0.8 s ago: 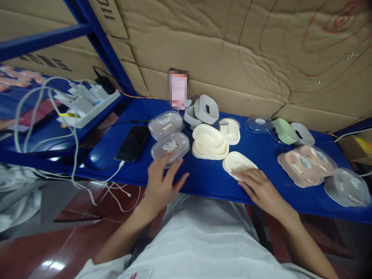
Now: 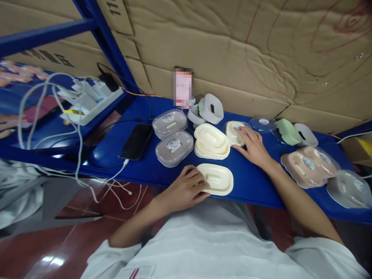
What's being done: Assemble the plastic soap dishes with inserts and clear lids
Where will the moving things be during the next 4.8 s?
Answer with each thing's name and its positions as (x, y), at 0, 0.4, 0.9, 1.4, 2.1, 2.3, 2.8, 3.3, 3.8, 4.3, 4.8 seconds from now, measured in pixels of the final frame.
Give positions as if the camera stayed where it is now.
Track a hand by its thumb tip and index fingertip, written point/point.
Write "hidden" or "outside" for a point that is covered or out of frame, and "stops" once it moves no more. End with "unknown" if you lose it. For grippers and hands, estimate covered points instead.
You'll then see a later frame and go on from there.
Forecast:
cream soap dish base: (214, 179) (209, 174) (210, 174) (212, 175) (216, 168) (219, 165) (229, 152) stops
cream soap dish base: (212, 137) (212, 137) (212, 137) (209, 138) (234, 129) (249, 132) (249, 132) (246, 131) (217, 183) (210, 191) (216, 188)
mauve slotted insert: (212, 109) (212, 109) (212, 109) (212, 109) (212, 109) (213, 107) (219, 176) (207, 179) (202, 171) (203, 169) (205, 172)
clear lid with sticker: (238, 130) (241, 135) (244, 160) (261, 164) stops
left hand: (209, 192)/(207, 190) (202, 187)/(204, 185) (201, 188)/(204, 174) (202, 188)/(201, 185) (206, 181)/(208, 177) (208, 178)/(212, 172) (198, 181)/(207, 171) (197, 193)/(204, 187) (194, 187)/(200, 180) (199, 184)/(202, 179) (206, 190)/(205, 180)
right hand: (235, 145)/(235, 131) (239, 148)/(239, 133) (252, 166)/(249, 154) (220, 162)/(215, 148) (227, 133)/(228, 117) (211, 119)/(213, 111) (237, 192)/(226, 182) (250, 141)/(249, 137) (222, 197)/(216, 189) (226, 188)/(220, 177) (236, 173)/(227, 165)

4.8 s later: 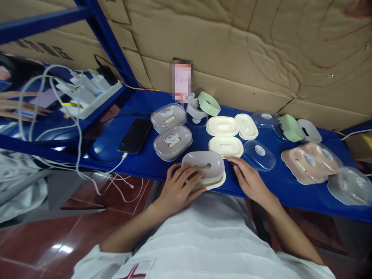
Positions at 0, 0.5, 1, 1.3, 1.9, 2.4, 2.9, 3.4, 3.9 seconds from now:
cream soap dish base: (226, 146) (226, 146) (226, 146) (226, 146) (226, 146) (226, 146) (226, 146) (226, 146) (221, 160)
cream soap dish base: (213, 182) (205, 171) (208, 170) hidden hidden hidden hidden hidden hidden
mauve slotted insert: (203, 167) (205, 170) (208, 170) (206, 169) (207, 173) (165, 110) stops
green slotted insert: (209, 104) (209, 104) (209, 104) (209, 104) (209, 104) (209, 104) (209, 104) (236, 124) (246, 134)
clear lid with sticker: (259, 155) (259, 155) (256, 153) (207, 166) (207, 171) (164, 107) stops
left hand: (204, 185)/(203, 174) (203, 187)/(207, 181) (195, 183)/(205, 174) (197, 182)/(203, 164) (197, 187)/(203, 169) (167, 121)/(154, 101) (182, 152)/(183, 136) (219, 177)/(225, 158) (203, 168)/(205, 166)
right hand: (234, 168)/(225, 160) (218, 185)/(210, 173) (256, 165)/(259, 150) (212, 185)/(204, 170) (214, 187)/(202, 182) (215, 175)/(215, 155) (212, 125)/(214, 111) (247, 137)/(244, 130) (246, 146)/(246, 137)

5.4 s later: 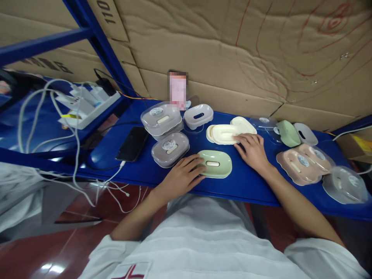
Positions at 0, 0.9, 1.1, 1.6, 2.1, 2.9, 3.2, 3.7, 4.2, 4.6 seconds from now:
cream soap dish base: (226, 134) (224, 134) (224, 134) (224, 134) (224, 134) (224, 134) (224, 134) (224, 134) (226, 134) (213, 164)
green slotted insert: (214, 164) (215, 164) (215, 163) (215, 164) (213, 163) (212, 165) (212, 166) (166, 141) stops
clear lid with sticker: (191, 105) (191, 105) (191, 105) (193, 103) (219, 144) (213, 163) (213, 164) (166, 139) stops
left hand: (203, 177)/(206, 170) (203, 177)/(210, 169) (203, 177)/(210, 169) (204, 177)/(209, 169) (203, 176)/(209, 161) (204, 178)/(206, 172) (204, 178)/(209, 168) (171, 160)/(161, 143) (198, 178)/(210, 172) (210, 182)/(210, 174)
right hand: (237, 145)/(234, 138) (198, 111)/(193, 107) (204, 126)/(200, 123) (196, 105)/(190, 95) (228, 148)/(223, 145) (222, 183)/(213, 169) (223, 181)/(215, 169) (228, 165)/(229, 147) (230, 153)/(227, 138) (226, 161)/(216, 153)

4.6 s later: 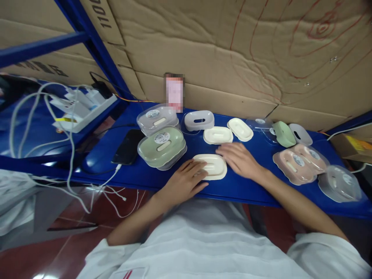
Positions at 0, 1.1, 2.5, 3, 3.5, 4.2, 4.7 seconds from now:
mauve slotted insert: (199, 120) (210, 165) (207, 164) (206, 164) (205, 163) (208, 163) (209, 160)
clear lid with sticker: (191, 129) (191, 129) (207, 162) (206, 163) (205, 161) (209, 161) (209, 158)
left hand: (207, 184)/(207, 176) (205, 179)/(207, 171) (204, 180)/(207, 166) (205, 181)/(201, 173) (203, 178)/(199, 169) (202, 177)/(205, 165) (201, 175)/(205, 166)
right hand: (223, 163)/(213, 155) (213, 157)/(205, 151) (219, 179)/(211, 165) (218, 178)/(208, 169) (218, 177)/(207, 168) (218, 176)/(211, 162) (217, 174)/(211, 158)

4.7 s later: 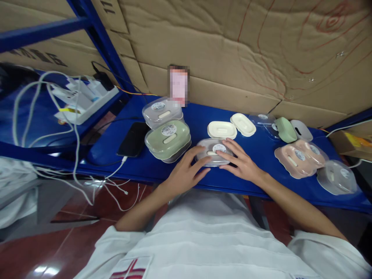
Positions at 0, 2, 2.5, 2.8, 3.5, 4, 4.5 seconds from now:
cream soap dish base: (222, 130) (213, 151) (211, 150) (211, 151) (213, 154) hidden hidden
mauve slotted insert: (214, 153) (210, 113) stops
green slotted insert: (285, 129) (246, 118) (212, 149) (212, 150) (213, 153) (212, 151) (213, 143)
clear lid with sticker: (215, 150) (208, 110) stops
clear lid with sticker: (262, 121) (262, 121) (262, 121) (262, 121) (248, 120) (214, 146) (213, 140)
left hand: (206, 167)/(211, 158) (202, 163)/(208, 155) (204, 165)/(208, 158) (204, 165)/(209, 159) (205, 165)/(208, 154) (206, 165)/(203, 142) (204, 162)/(201, 140)
right hand: (222, 166)/(217, 151) (245, 139)/(242, 130) (224, 154)/(217, 147) (251, 129)/(257, 118) (246, 130)/(250, 119) (218, 166)/(212, 148) (219, 157)/(216, 140)

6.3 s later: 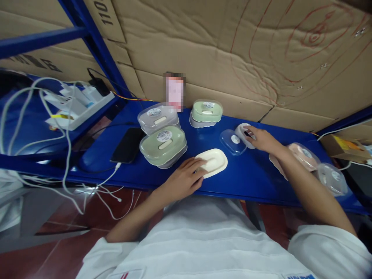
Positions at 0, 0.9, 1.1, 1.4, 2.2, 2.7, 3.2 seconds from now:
mauve slotted insert: hidden (211, 158) (211, 161) (212, 161) (210, 160) (210, 159) (219, 152)
clear lid with sticker: (233, 141) (233, 141) (233, 141) (224, 143) (211, 157) (210, 157) (219, 149)
left hand: (202, 177)/(208, 174) (203, 176)/(211, 165) (202, 176)/(211, 168) (203, 176)/(208, 169) (203, 175)/(195, 150) (201, 172)/(199, 148) (191, 174)/(199, 162)

